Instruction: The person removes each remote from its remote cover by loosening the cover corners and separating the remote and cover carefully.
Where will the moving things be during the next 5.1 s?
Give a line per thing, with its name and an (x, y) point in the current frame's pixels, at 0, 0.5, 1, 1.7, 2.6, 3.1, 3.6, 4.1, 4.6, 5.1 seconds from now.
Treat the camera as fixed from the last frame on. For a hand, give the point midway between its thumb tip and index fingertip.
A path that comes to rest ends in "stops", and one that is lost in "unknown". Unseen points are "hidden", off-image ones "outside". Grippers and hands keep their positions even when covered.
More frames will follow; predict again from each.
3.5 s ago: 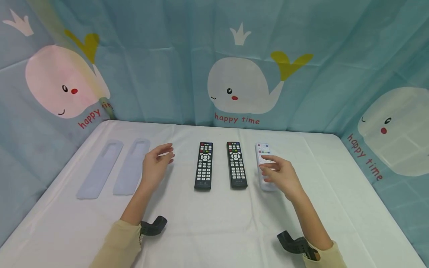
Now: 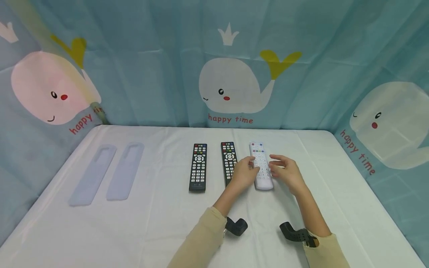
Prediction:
white remote control: (261, 166) (261, 166) (263, 164) (265, 162) (266, 157) (269, 153) (270, 152) (274, 157) (270, 160) (268, 161)
translucent silicone remote cover: (261, 166) (261, 166) (263, 164) (265, 162) (266, 157) (269, 153) (270, 152) (274, 157) (270, 160) (268, 161)
left hand: (253, 163) (252, 168) (254, 167) (256, 163) (256, 158) (257, 151) stops
right hand: (268, 162) (264, 166) (266, 164) (268, 164) (272, 155) (276, 148) (274, 148) (275, 153) (271, 154) (269, 155)

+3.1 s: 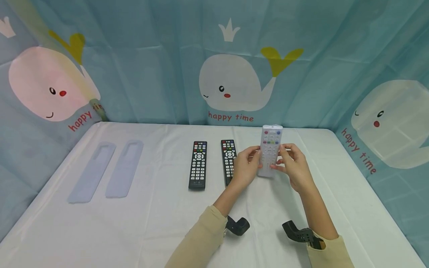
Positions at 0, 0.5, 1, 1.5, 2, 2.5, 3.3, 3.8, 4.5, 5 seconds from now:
white remote control: (269, 152) (271, 151) (274, 156) (271, 159) (268, 160) (267, 160) (264, 163) stops
translucent silicone remote cover: (269, 152) (271, 151) (274, 156) (271, 159) (268, 160) (267, 160) (264, 164) stops
right hand: (276, 146) (274, 146) (275, 151) (272, 152) (269, 153) (269, 154) (269, 152) (270, 150) (271, 146) (272, 142)

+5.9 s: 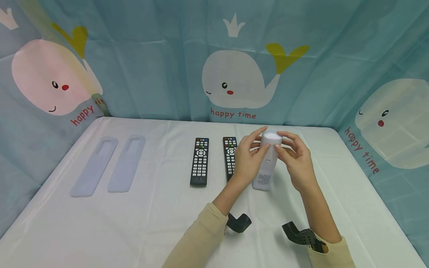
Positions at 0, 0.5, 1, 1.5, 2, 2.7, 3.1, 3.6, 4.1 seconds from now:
right hand: (273, 139) (274, 140) (274, 140) (272, 141) (272, 141) (272, 143) (273, 145) stops

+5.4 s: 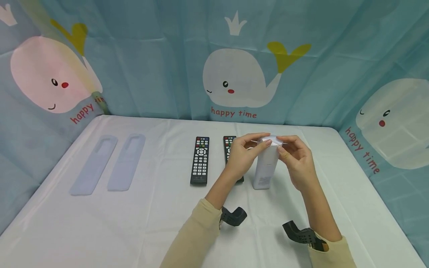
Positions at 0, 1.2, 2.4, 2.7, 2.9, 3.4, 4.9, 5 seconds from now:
left hand: (266, 139) (266, 139) (275, 143) (274, 143) (273, 142) (271, 141) (265, 147) (265, 150)
right hand: (274, 143) (276, 140) (284, 136) (284, 135) (283, 135) (282, 135) (278, 137) (279, 137)

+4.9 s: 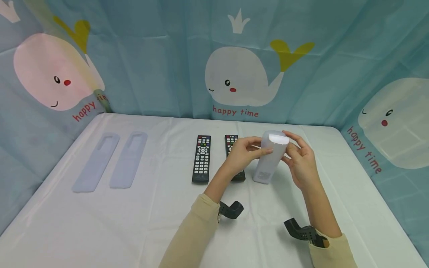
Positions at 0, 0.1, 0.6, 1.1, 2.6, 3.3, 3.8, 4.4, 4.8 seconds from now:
white remote control: (271, 159) (271, 159) (271, 157) (270, 154) (272, 154) (272, 153) (271, 152) (271, 151) (270, 149)
left hand: (266, 146) (267, 149) (265, 154) (264, 151) (262, 157) (262, 159) (260, 160) (260, 159) (260, 155)
right hand: (280, 136) (281, 136) (282, 139) (276, 145) (272, 160) (270, 162) (269, 163) (268, 162) (269, 158)

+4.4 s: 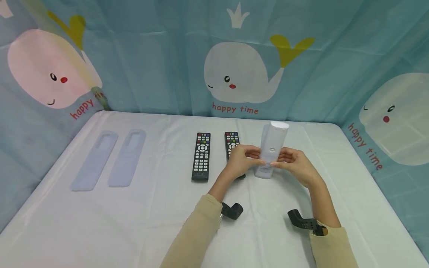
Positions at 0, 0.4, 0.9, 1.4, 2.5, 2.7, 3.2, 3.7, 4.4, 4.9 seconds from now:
left hand: (260, 157) (261, 153) (261, 147) (261, 147) (263, 151) (264, 151) (264, 148) (263, 149) (262, 150) (257, 149)
right hand: (269, 160) (269, 156) (271, 148) (273, 144) (280, 140) (282, 137) (289, 133) stops

